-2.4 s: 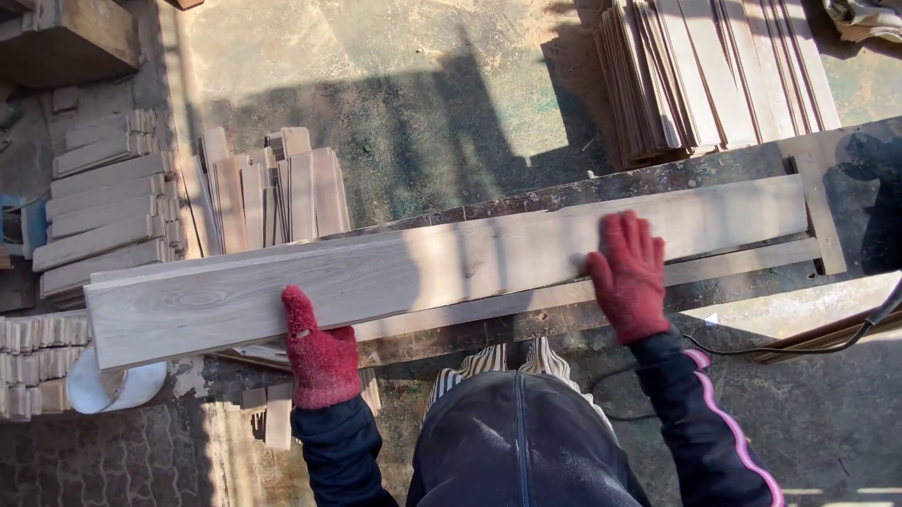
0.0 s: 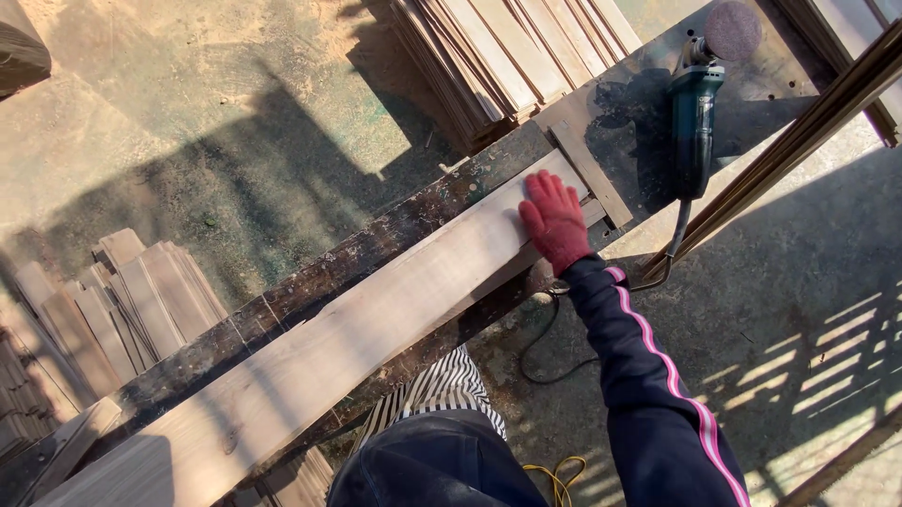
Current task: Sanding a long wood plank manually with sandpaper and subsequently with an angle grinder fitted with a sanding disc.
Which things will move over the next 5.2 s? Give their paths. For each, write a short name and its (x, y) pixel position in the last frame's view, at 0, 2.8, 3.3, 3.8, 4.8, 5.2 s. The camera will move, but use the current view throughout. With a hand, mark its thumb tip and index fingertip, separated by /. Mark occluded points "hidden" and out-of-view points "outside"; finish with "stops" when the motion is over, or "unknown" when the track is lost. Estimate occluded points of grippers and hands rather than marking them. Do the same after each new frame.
small folded piece of sandpaper: hidden (378, 283) (363, 298) (473, 211) (329, 341) (352, 307)
right hand: (516, 208)/(525, 176) (356, 339)/(361, 290) (344, 356)/(353, 294) (464, 224)/(476, 216) (348, 354)/(336, 332) (346, 329)/(342, 321)

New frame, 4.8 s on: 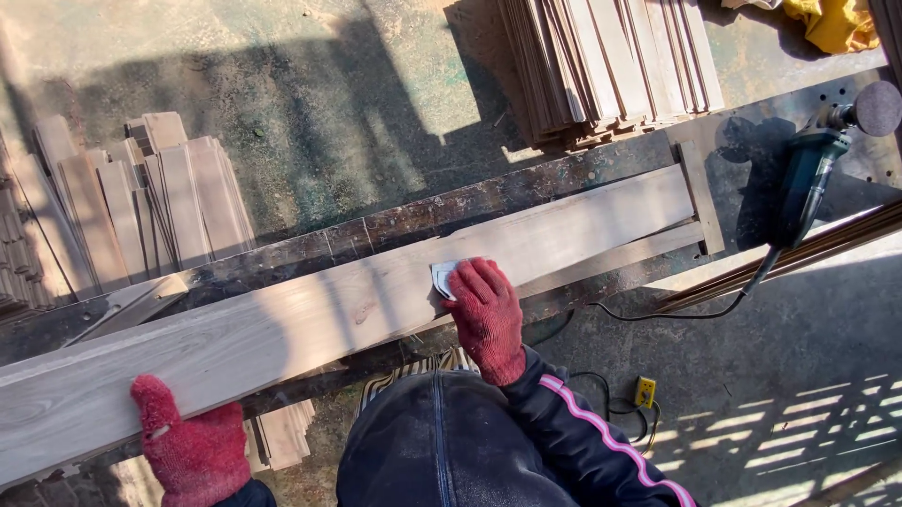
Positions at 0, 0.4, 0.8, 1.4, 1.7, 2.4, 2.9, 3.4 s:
long pale wood plank with a knot: (357, 303) (364, 307) (359, 307) (364, 309) (346, 315) (341, 323) (358, 303) (344, 302)
small folded piece of sandpaper: (448, 279) (480, 251) (527, 230) (528, 242) (306, 374) (378, 339) (475, 276) (318, 300)
left hand: (142, 399)/(149, 381) (143, 395)/(164, 372) (131, 402)/(148, 378) (142, 410)/(169, 380) (159, 380)/(173, 375) (181, 368)/(201, 366) (150, 395)/(182, 365) (148, 397)/(181, 371)
right hand: (459, 295)/(462, 270) (467, 270)/(468, 262) (510, 252)/(514, 235) (509, 262)/(511, 246) (320, 406)/(314, 369) (365, 374)/(371, 341) (467, 303)/(467, 277) (328, 363)/(325, 288)

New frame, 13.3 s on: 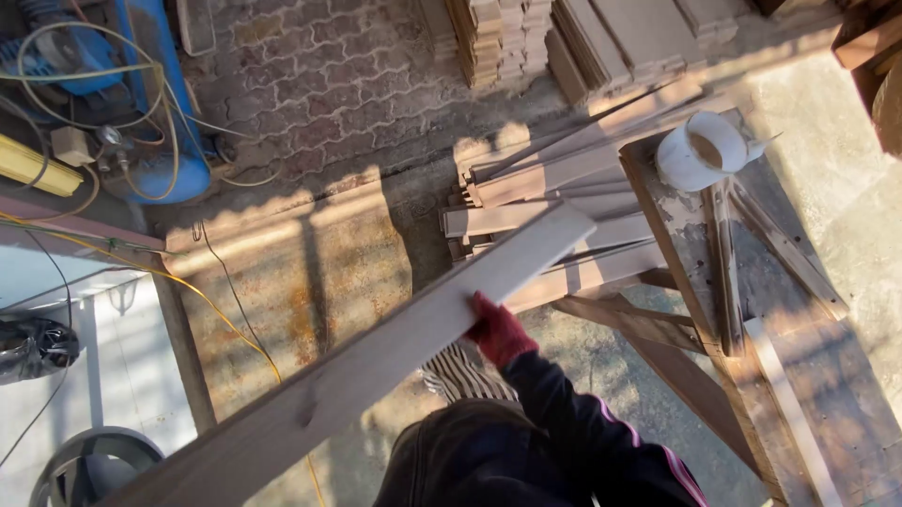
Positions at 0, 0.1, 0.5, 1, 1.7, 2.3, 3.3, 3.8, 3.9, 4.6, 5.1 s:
long pale wood plank with a knot: (331, 387) (342, 312) (425, 7) (568, 65) outside (763, 129) (798, 8) (798, 8) (798, 8) hidden hidden
right hand: (483, 301)/(469, 300) (488, 248)/(470, 252) (406, 143)/(390, 153) (550, 120)/(537, 127) (675, 143)/(641, 127) (588, 253)/(585, 272) (483, 159)/(482, 162) (386, 145)/(387, 154) (366, 142)/(366, 148) (429, 474)/(429, 483) outside

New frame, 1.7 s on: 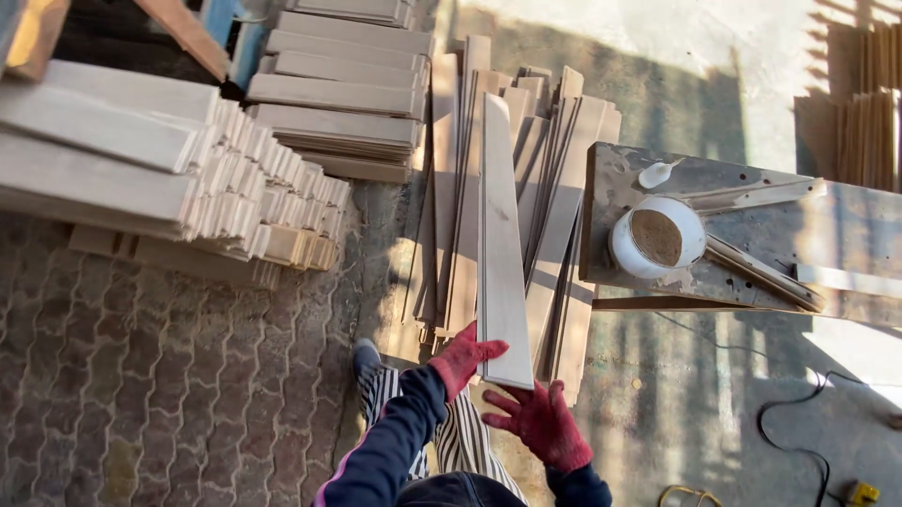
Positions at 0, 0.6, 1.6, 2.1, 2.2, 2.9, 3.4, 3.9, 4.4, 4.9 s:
long pale wood plank with a knot: (500, 218) (546, 220) (477, 177) (477, 177) (477, 177) hidden hidden hidden hidden hidden
left hand: (504, 351)/(503, 327) (395, 277)/(393, 274) (387, 235)/(390, 224) (361, 273)/(375, 271) (419, 308)/(416, 310) outside outside outside outside outside
right hand: (553, 378)/(512, 378) (554, 384)/(566, 388) (413, 434)/(413, 430) outside outside outside outside outside outside outside

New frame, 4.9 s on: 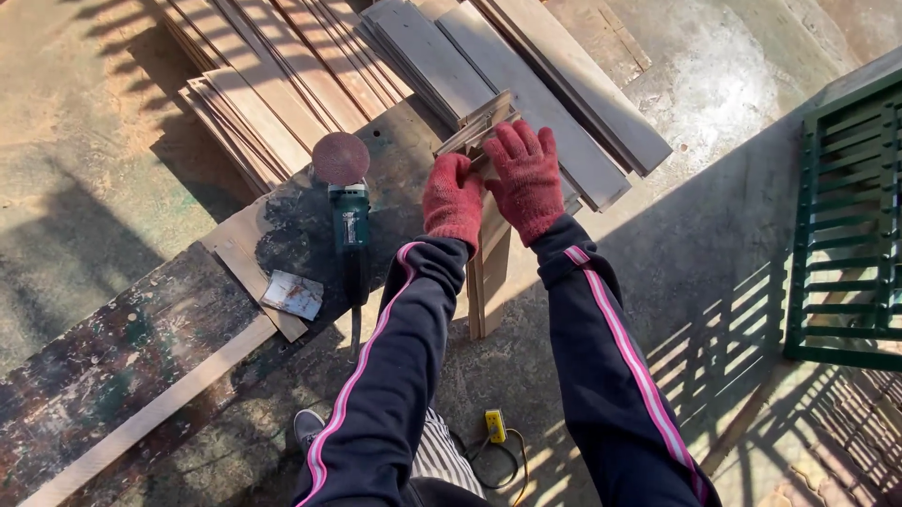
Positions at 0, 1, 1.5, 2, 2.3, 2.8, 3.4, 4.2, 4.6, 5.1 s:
long tan wood plank: (486, 218) outside outside outside outside (104, 491) (131, 468) (190, 459) (102, 501) (92, 484)
teal angle grinder with sanding disc: (350, 225) (350, 225) (350, 225) (350, 225) (350, 225) (350, 225) (350, 225) (350, 225) (460, 212) (476, 256)
left hand: (478, 175)/(469, 163) outside outside outside outside outside outside outside (165, 435)/(166, 430) (153, 440)/(127, 417)
right hand: (493, 190)/(487, 142) outside unknown

